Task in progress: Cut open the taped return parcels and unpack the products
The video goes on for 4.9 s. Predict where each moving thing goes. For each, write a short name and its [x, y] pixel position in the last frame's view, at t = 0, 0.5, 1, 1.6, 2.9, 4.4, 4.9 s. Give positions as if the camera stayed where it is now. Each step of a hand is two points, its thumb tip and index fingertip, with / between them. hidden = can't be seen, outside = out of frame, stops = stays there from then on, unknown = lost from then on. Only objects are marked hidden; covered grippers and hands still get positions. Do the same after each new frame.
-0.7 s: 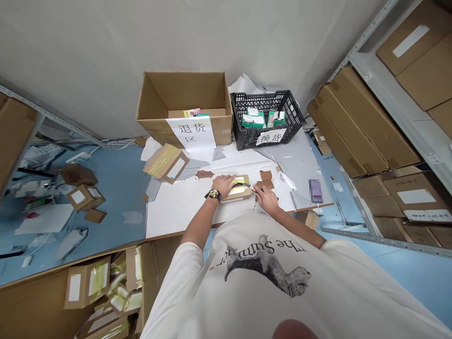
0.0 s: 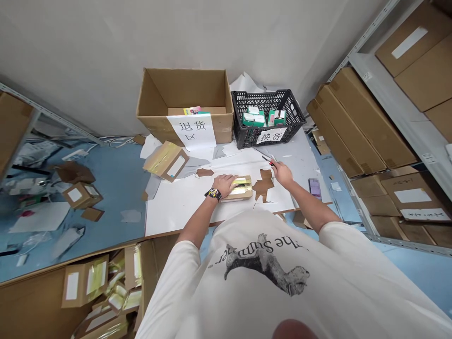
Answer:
small cardboard parcel with yellow tape: [237, 187] [233, 188] [233, 190] [233, 188] [236, 176] [234, 181] [238, 188]
red and black utility knife: [270, 160] [243, 179] [213, 199] [205, 195] [214, 197] [201, 200] [205, 195]
right hand: [270, 167]/[269, 162] [229, 186]/[224, 179] [234, 186]/[229, 181] [233, 183]/[234, 182] [233, 178]/[226, 175] [230, 175]/[226, 174] [231, 195]/[231, 188]

